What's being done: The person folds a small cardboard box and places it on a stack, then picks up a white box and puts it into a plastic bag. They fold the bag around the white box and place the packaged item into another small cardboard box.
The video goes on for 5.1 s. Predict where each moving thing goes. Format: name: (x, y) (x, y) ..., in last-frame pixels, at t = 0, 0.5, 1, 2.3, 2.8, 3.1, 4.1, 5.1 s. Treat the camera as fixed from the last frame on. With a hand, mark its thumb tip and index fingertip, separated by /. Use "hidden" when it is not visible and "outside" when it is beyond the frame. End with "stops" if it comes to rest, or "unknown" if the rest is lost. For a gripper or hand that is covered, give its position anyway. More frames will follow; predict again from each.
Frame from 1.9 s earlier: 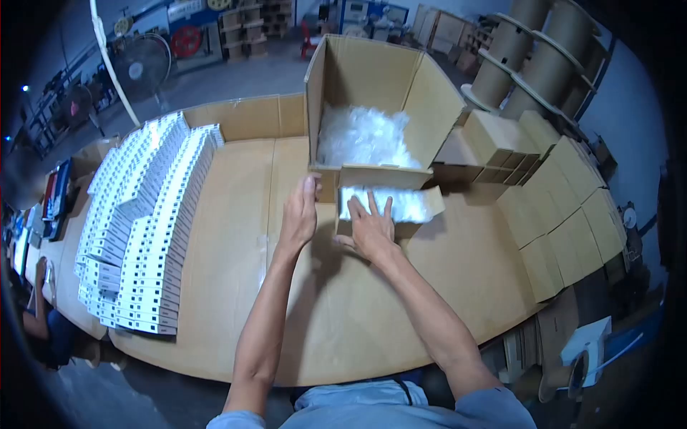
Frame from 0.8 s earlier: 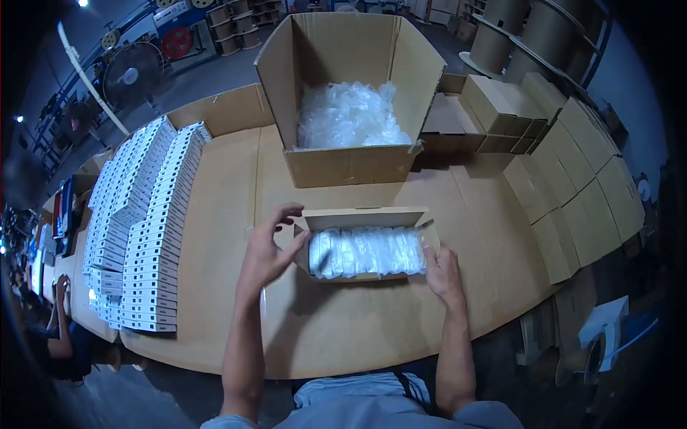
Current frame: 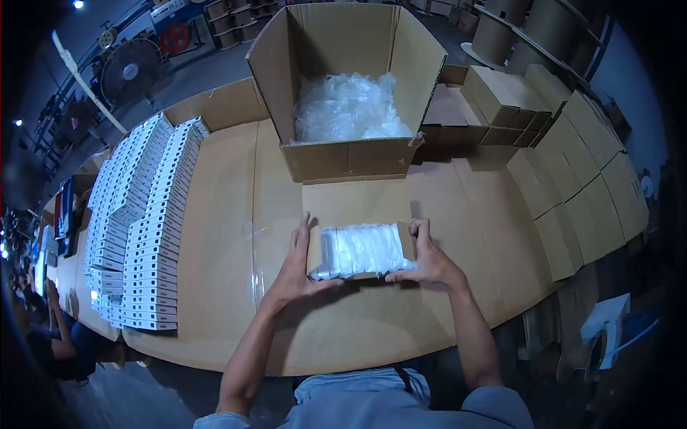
left hand: (342, 288)/(305, 214) (351, 285)/(324, 217) (353, 270)/(327, 212) (334, 277)/(328, 267) (334, 276)/(331, 271) (334, 276)/(330, 271) (333, 278)/(330, 271) (356, 282)/(353, 282)
right hand: (387, 281)/(411, 229) (378, 272)/(406, 231) (371, 283)/(400, 235) (378, 289)/(386, 279) (413, 268)/(417, 263) (412, 265)/(416, 258) (407, 271)/(406, 266) (380, 277)/(386, 278)

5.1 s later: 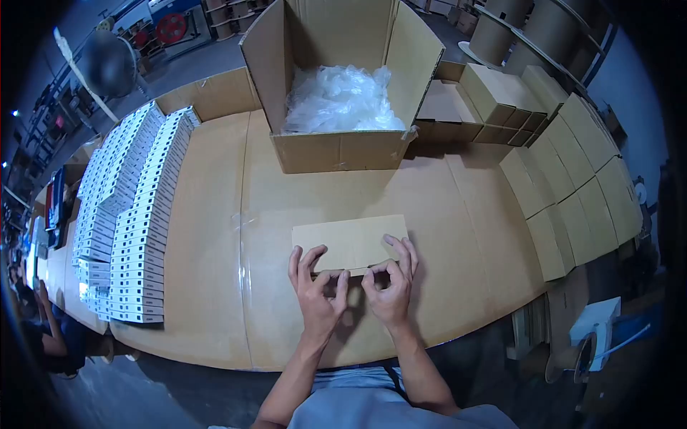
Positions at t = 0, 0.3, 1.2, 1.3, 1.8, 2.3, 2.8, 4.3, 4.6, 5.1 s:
small cardboard box filled with bagged items: (350, 245) (351, 243) (406, 276) (438, 279) (570, 236) (552, 169) (548, 163) (537, 167) stops
small brown cardboard box: (486, 93) (486, 93) (486, 93) (486, 93) (486, 93) (489, 90) (488, 95) (336, 262) (334, 256) (335, 245)
left hand: (344, 276)/(341, 276) (345, 274)/(327, 264) (420, 248)/(418, 228) (443, 218)/(439, 204) (493, 122)/(499, 96) (507, 114)/(502, 94) (514, 109)/(504, 96) (300, 280)/(305, 256) (285, 232)/(264, 219) (295, 255)/(279, 230)
right hand: (369, 272)/(376, 273) (361, 275)/(373, 267) (430, 307)/(432, 267) (457, 309)/(464, 270) (566, 259)/(584, 240) (551, 184)/(558, 170) (549, 177)/(554, 161) (363, 292)/(394, 221) (363, 296)/(397, 219) (390, 251)/(390, 226)

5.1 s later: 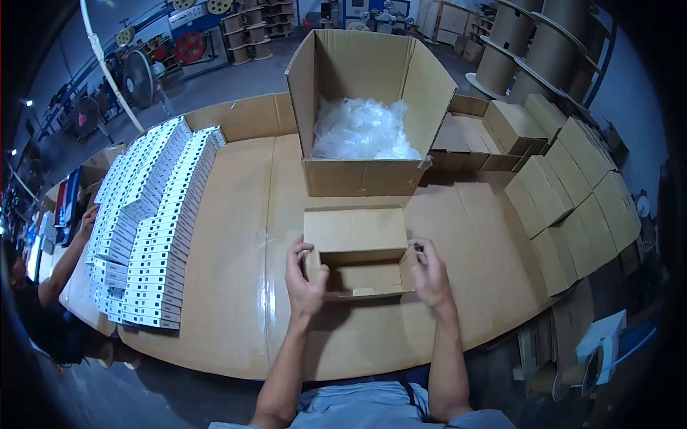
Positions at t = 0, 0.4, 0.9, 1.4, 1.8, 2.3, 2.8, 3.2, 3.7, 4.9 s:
small brown cardboard box: (360, 261) (364, 209) (363, 196) stops
small white box with logo: hidden hidden (132, 209) (132, 209) (133, 207) (270, 225) (409, 187) (421, 123) (389, 104) (376, 263)
clear plastic bag: hidden hidden hidden hidden hidden hidden hidden (345, 85) (360, 114) (349, 281)
left hand: (324, 268)/(309, 244) (310, 195)/(309, 180) (284, 188)/(276, 176) (129, 220)/(126, 201) (134, 215)/(131, 204) (265, 262)/(269, 248) (329, 108)/(329, 106) (338, 72)/(337, 68) (348, 109)/(341, 104) (353, 292)/(333, 271)
right hand: (409, 265)/(409, 244) (416, 203)/(408, 190) (409, 188)/(426, 171) (408, 210)/(420, 179) (379, 235)/(390, 203) (316, 258)/(315, 222) (412, 206)/(400, 204) (408, 144)/(408, 129) (373, 123)/(375, 124) (373, 281)/(373, 275)

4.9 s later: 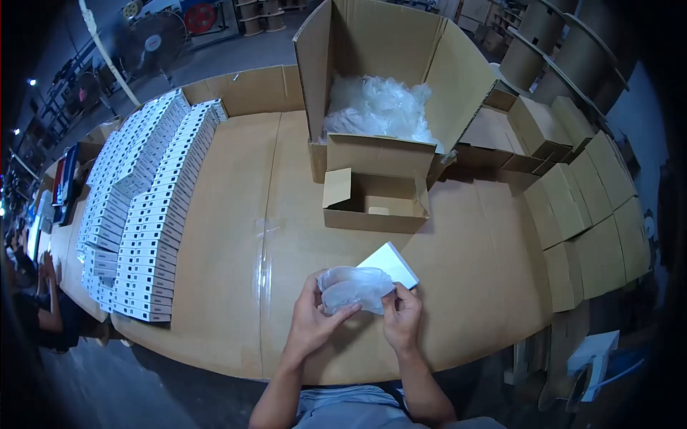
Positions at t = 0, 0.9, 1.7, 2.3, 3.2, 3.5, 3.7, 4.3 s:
small white box with logo: (386, 270) (375, 271) (355, 281) (353, 290) (361, 286) (366, 283) (357, 286) (360, 287)
clear plastic bag: (354, 290) (359, 309) (351, 299) (352, 297) (362, 282) stops
left hand: (358, 304)/(337, 278) (355, 302)/(331, 276) (332, 284)/(316, 273) (321, 282)/(309, 280) (329, 280)/(313, 284) (344, 288)/(328, 256) (345, 284)/(350, 273) (336, 277)/(347, 277)
right hand: (381, 290)/(381, 282) (370, 307)/(378, 276) (377, 286)/(387, 247) (381, 285)/(382, 279) (377, 294)/(388, 260) (374, 292)/(382, 270) (369, 291)/(370, 277) (373, 305)/(367, 289)

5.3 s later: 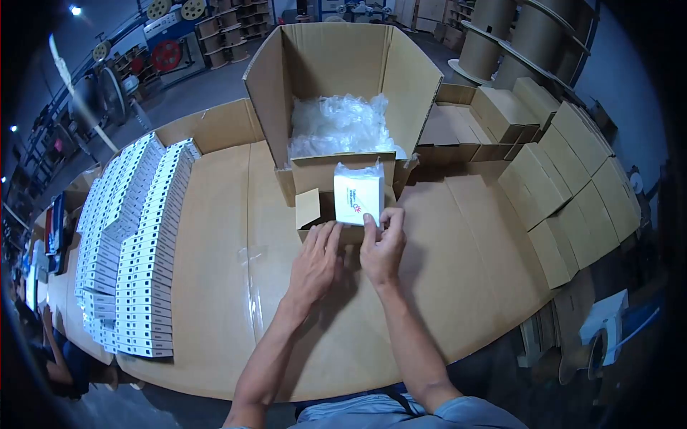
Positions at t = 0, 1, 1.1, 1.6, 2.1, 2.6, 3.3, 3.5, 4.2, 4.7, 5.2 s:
small white box with logo: (357, 199) (393, 197) (394, 195) (397, 196) (385, 202) stops
clear plastic bag: (359, 194) (393, 194) (393, 193) (395, 195) (383, 200) stops
small white box with logo: hidden hidden hidden (86, 320) (90, 322) (98, 348) (355, 219) (394, 122) (359, 75) (375, 74) (359, 272)
clear plastic bag: hidden hidden hidden hidden hidden hidden hidden hidden (331, 91) (338, 89) (333, 305)
left hand: (340, 255)/(340, 225) (334, 239)/(342, 222) (331, 238)/(340, 221) (116, 338)/(88, 338) (99, 318)/(77, 310) (113, 363)/(94, 357) (304, 221)/(295, 215) (329, 123)/(337, 108) (321, 74)/(316, 78) (331, 75)/(324, 82) (320, 278)/(314, 280)
right hand: (367, 217)/(379, 219) (392, 207)/(398, 203) (391, 205)/(399, 199) (395, 214)/(402, 192) (366, 220)/(377, 194) (332, 257)/(339, 230) (363, 236)/(350, 234) (387, 147)/(378, 136) (346, 86)/(350, 89) (366, 79)/(368, 92) (355, 299)/(352, 291)

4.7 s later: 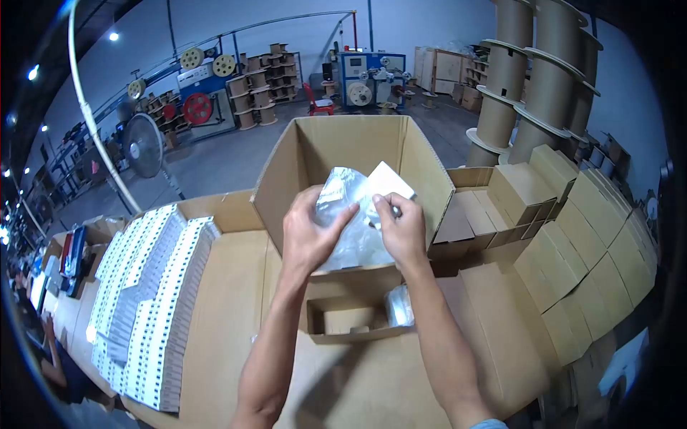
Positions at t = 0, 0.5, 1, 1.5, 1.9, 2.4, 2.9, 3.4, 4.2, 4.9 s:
small white box with logo: (384, 191) (354, 386) (351, 397) (360, 392) (369, 390) (375, 396) (376, 397) (373, 393) (345, 393) (343, 396)
clear plastic bag: (346, 209) (330, 407) (332, 414) (341, 414) (351, 410) (347, 415) (347, 402) (340, 404) (347, 414) (343, 418)
left hand: (338, 199)/(333, 200) (319, 388)/(314, 387) (305, 402)/(308, 407) (334, 400)/(329, 390) (339, 402)/(334, 399) (332, 396)/(326, 392) (307, 406)/(288, 363) (340, 416)/(329, 392) (350, 418)/(341, 400) (328, 400)/(335, 394)
right hand: (375, 198)/(377, 209) (350, 405)/(349, 396) (357, 402)/(351, 408) (361, 401)/(356, 407) (367, 398)/(366, 401) (362, 414)/(369, 408) (364, 412)/(368, 410) (365, 410)/(366, 406) (360, 401)/(385, 386) (363, 390)/(369, 372)

